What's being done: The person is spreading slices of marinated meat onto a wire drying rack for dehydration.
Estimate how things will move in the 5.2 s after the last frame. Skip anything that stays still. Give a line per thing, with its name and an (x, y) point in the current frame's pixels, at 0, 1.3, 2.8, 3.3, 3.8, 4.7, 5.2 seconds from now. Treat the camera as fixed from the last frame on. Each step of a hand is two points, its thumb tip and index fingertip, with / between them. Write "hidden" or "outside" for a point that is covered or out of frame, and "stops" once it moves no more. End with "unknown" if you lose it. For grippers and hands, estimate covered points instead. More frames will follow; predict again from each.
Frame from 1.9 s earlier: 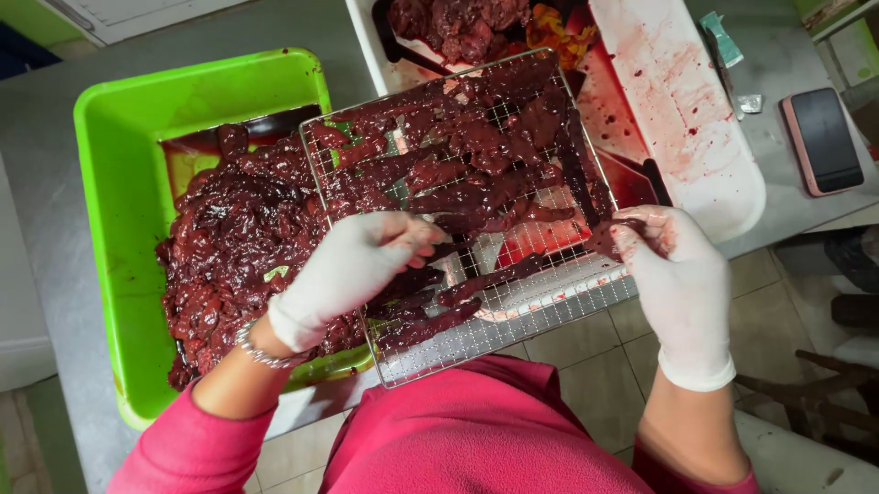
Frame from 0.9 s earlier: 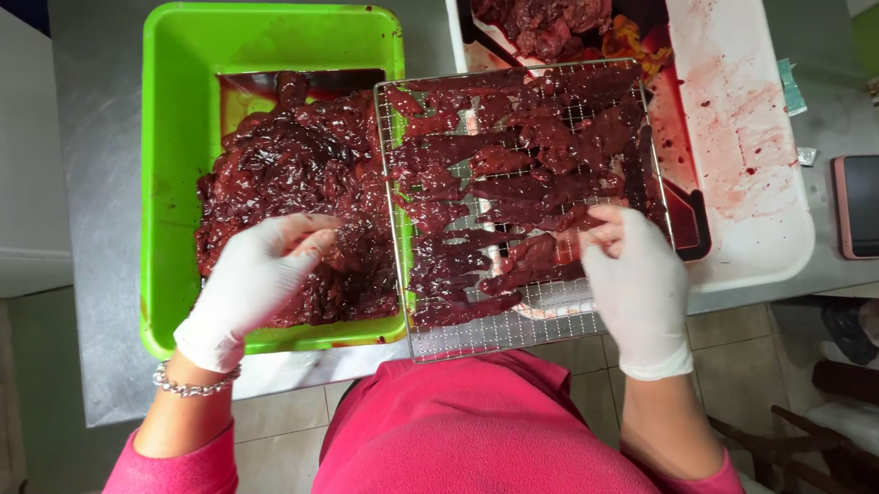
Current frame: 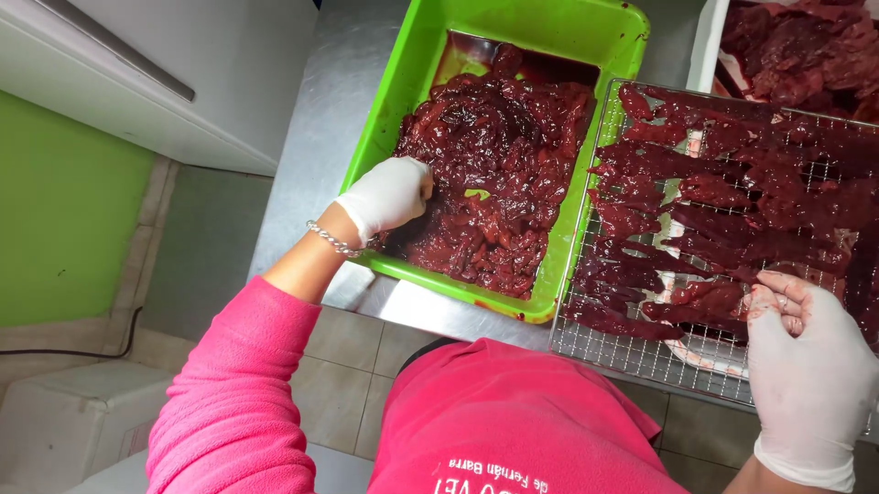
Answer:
long thin marinated meat strip: hidden (620, 204) (699, 329) (651, 345) (637, 342) (628, 357) (628, 357)
left hand: (414, 201)/(423, 195) (645, 225)/(702, 150) (692, 339)/(693, 338) (641, 353)/(625, 345) (597, 336)/(564, 326) (421, 239)/(433, 230) (442, 214)/(439, 206)
right hand: (760, 301)/(770, 284) (642, 248)/(655, 237) (788, 367)/(818, 366) (718, 380)/(715, 357) (723, 383)/(723, 350) (729, 345)/(732, 317) (738, 347)/(743, 319)

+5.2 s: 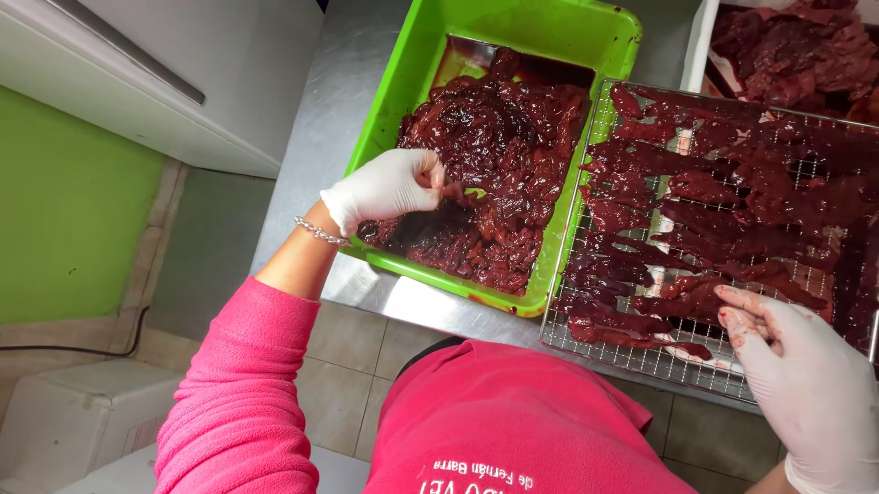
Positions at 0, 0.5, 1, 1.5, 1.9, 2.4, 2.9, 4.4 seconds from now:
short wide marinated meat slice: (456, 195) (639, 234) (714, 259) (751, 291) (812, 317) (817, 340) (817, 344) (732, 336)
left hand: (436, 201)/(432, 194) (650, 233)/(642, 217) (721, 248)/(731, 237) (751, 296)/(741, 291) (691, 290)/(700, 274) (682, 286)/(691, 277) (673, 291)/(669, 254) (742, 361)/(762, 327)
right hand: (726, 319)/(731, 293) (664, 275)/(673, 227) (733, 270)/(712, 261) (787, 298)/(776, 286) (850, 342)/(843, 324) (861, 360)/(860, 342) (861, 363)/(854, 347) (762, 352)/(754, 338)

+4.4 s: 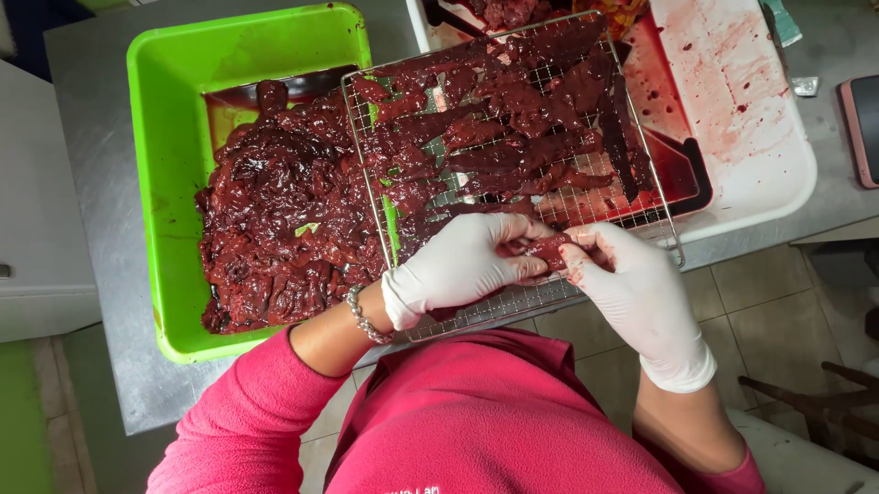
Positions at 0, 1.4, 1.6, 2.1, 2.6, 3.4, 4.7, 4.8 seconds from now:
short wide marinated meat slice: (547, 250) (554, 269) stops
dark purple marinated meat slice: hidden hidden (332, 260) (309, 222) (380, 216) (543, 189) (580, 237) (592, 237)
left hand: (543, 274)/(553, 234) (309, 284)/(318, 277) (304, 276)/(314, 262) (274, 233)/(272, 244) (341, 222)/(349, 235) (604, 214)/(592, 183) (635, 176)/(629, 134) (652, 216)/(655, 151)
right hand: (566, 254)/(558, 244) (568, 227)/(572, 217) (564, 230)/(568, 219) (479, 253)/(475, 232) (357, 249)/(365, 177) (611, 195)/(615, 179) (662, 235)/(657, 212) (664, 230)/(659, 207)

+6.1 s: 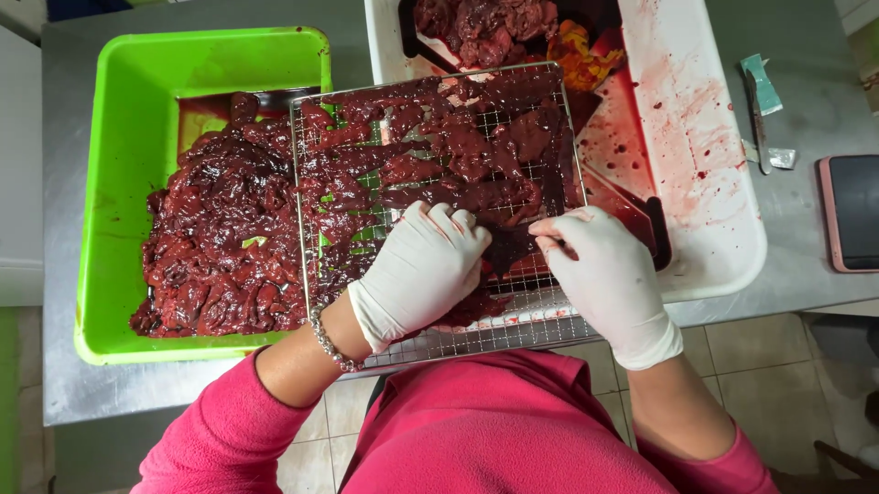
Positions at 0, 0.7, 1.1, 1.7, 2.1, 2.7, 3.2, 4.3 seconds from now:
small dark red marinated meat slice: hidden hidden hidden (196, 283) (157, 274) (410, 231) (498, 238) (527, 246)
left hand: (474, 256)/(463, 247) (308, 220)/(290, 224) (196, 292)/(213, 272) (195, 298)/(203, 282) (157, 257)/(172, 266) (402, 223)/(418, 223) (495, 232)/(503, 223) (529, 262)/(522, 246)
right hand: (544, 242)/(540, 229) (561, 209)/(563, 202) (551, 210)/(557, 196) (516, 231)/(514, 219) (489, 231)/(490, 220) (422, 255)/(432, 205) (500, 256)/(507, 228) (543, 260)/(550, 246)

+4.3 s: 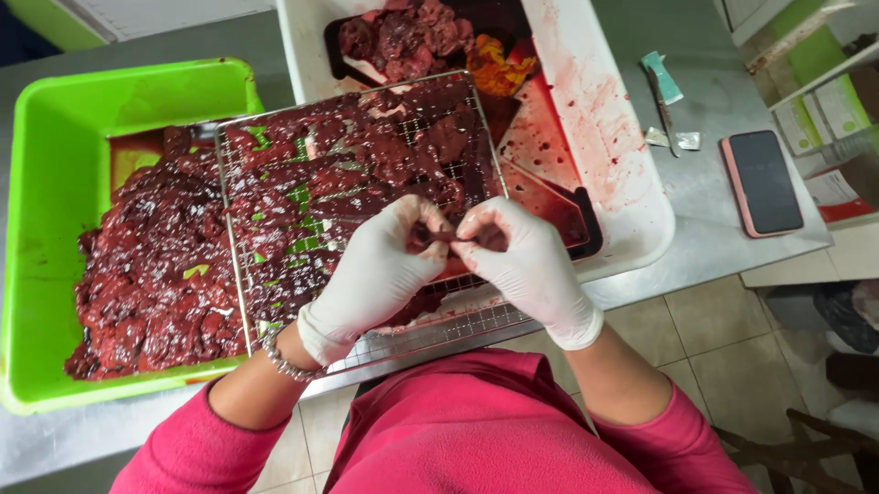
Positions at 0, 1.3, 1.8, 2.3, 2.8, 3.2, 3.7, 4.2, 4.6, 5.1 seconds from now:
small dark red marinated meat slice: (442, 237) (470, 240) (459, 244) (456, 250) (473, 251) stops
left hand: (445, 251)/(436, 237) (469, 247)/(459, 237) (449, 265)/(435, 258) (435, 270)/(412, 276) (437, 256)/(438, 239) (444, 268)/(434, 255) (23, 344)/(31, 328) (132, 328)/(146, 320) (137, 317)/(141, 308) (103, 314)/(108, 295)
right hand: (460, 249)/(464, 235) (493, 245)/(484, 229) (472, 237)/(460, 228) (482, 200)/(472, 187) (504, 204)/(495, 192) (497, 214)/(491, 199) (476, 216)/(475, 203) (414, 236)/(414, 227) (389, 263)/(392, 254) (293, 298)/(290, 272)

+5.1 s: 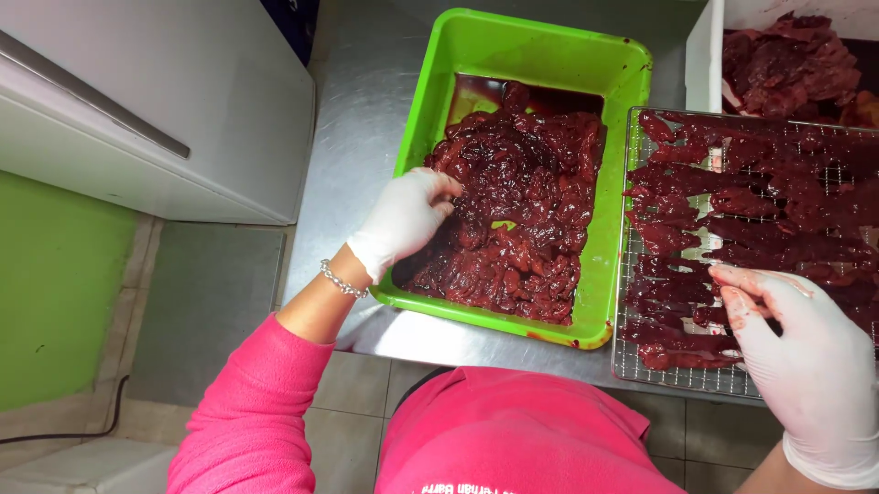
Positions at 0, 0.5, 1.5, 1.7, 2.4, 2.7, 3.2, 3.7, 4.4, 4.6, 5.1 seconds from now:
small narrow marinated meat strip: hidden (469, 226) (546, 241) (564, 234) (559, 221) (559, 217) (567, 234) (583, 222) (784, 309) (871, 346) outside
left hand: (447, 204)/(454, 189) (458, 225)/(467, 223) (548, 251)/(552, 241) (554, 243)/(578, 226) (544, 219)/(546, 212) (555, 225)/(558, 219) (561, 233)/(542, 242) (581, 235)/(592, 217) (782, 288)/(787, 281) (871, 332)/(870, 321) outside
right hand: (729, 294)/(729, 266) (713, 303)/(712, 274) (555, 254)/(567, 243) (568, 238)/(586, 218) (570, 251)/(574, 218) (560, 237)/(560, 221) (577, 233)/(579, 225) (596, 224)/(585, 212) (789, 324)/(788, 310) (865, 366)/(874, 360) outside

